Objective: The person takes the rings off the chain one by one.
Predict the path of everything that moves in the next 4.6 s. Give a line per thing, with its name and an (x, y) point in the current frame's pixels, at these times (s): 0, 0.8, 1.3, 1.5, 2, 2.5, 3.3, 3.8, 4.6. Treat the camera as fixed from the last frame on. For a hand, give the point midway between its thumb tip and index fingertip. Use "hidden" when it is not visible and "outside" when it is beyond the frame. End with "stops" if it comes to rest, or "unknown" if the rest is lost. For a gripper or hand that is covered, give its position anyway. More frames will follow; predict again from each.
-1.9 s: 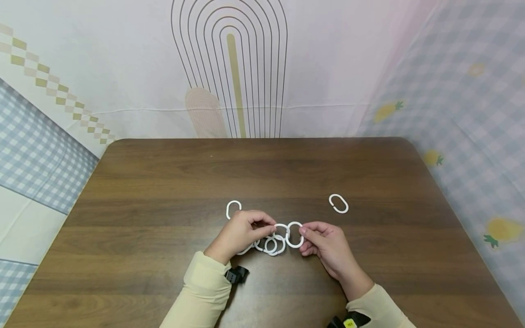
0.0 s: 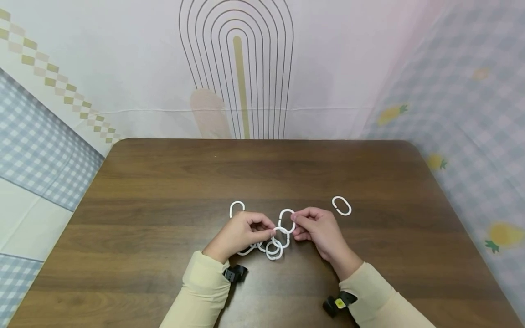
white plastic C-ring: (287, 221) (261, 212) (252, 209) stops
white plastic C-ring: (281, 237) (281, 245) (279, 248) (279, 249) (278, 247) (277, 246) (277, 239) stops
right hand: (293, 219) (266, 209) (258, 207) (257, 207) (256, 208) (259, 206) (275, 229) (275, 243) (280, 241)

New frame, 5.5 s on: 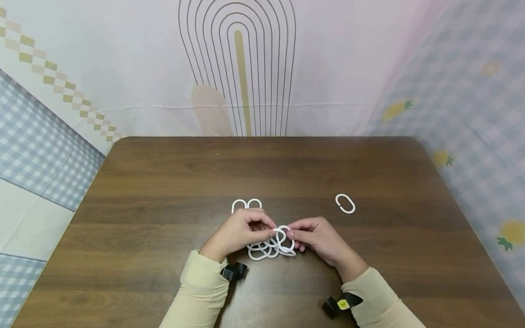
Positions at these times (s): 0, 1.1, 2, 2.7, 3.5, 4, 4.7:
white plastic C-ring: (277, 237) (276, 235) (274, 233) (269, 230) (266, 226) (268, 212) (272, 208)
left hand: (277, 232) (274, 230) (273, 229) (268, 224) (263, 220) (262, 207) (267, 202)

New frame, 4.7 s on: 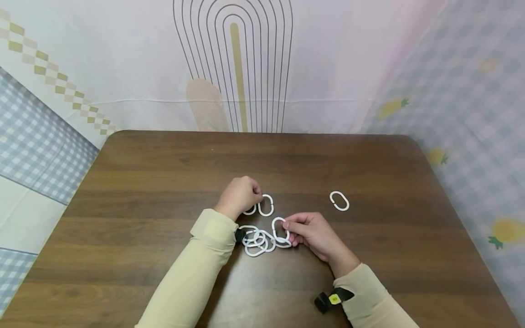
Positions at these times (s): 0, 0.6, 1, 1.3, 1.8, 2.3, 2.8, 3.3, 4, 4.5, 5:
chain of white plastic rings: (263, 241) (264, 241) (264, 240) (264, 240) (263, 243) (264, 248) (263, 251) (264, 253) (266, 257) (267, 254) (263, 254)
white plastic C-ring: (281, 230) (280, 230) (280, 230) (280, 230) (281, 229) (281, 229) (281, 229) (287, 229) (292, 229) (294, 227) (282, 237)
left hand: (262, 199) (261, 198) (260, 199) (263, 198) (268, 199) (272, 207) (278, 220) (283, 230) (285, 233) (283, 233) (277, 225)

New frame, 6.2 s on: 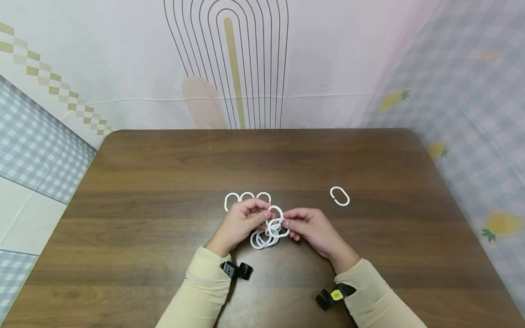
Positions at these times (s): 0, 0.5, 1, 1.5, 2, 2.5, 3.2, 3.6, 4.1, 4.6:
white plastic C-ring: (279, 228) (280, 223) (280, 217) (280, 214) (282, 213) (282, 212) (284, 212) (283, 212) (284, 208) (284, 201)
right hand: (284, 221) (286, 221) (287, 219) (288, 217) (289, 217) (290, 215) (292, 215) (290, 214) (292, 213) (291, 207)

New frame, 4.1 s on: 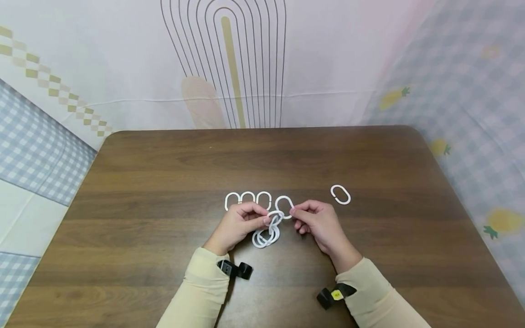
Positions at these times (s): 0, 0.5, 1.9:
white plastic C-ring: (285, 207) (284, 200) (278, 198)
right hand: (293, 212) (291, 206) (285, 203)

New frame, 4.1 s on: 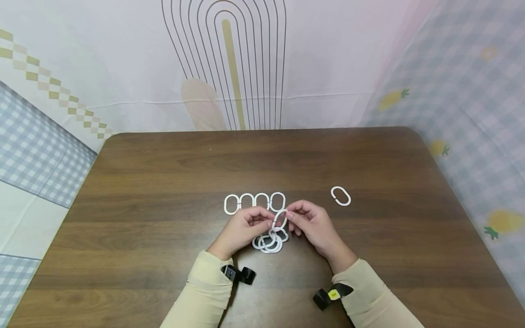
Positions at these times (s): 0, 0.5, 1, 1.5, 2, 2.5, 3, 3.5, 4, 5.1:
chain of white plastic rings: (271, 240) (271, 237) (270, 228) stops
white plastic C-ring: (280, 220) (283, 214) (283, 216) (284, 220) (284, 222) (285, 222) (287, 219) (291, 215) (294, 209) (294, 202)
left hand: (276, 222) (277, 223) (272, 215) stops
right hand: (288, 213) (289, 210) (288, 217) (289, 222) (287, 225) (289, 223) (294, 216) (296, 207) (300, 202) (298, 197)

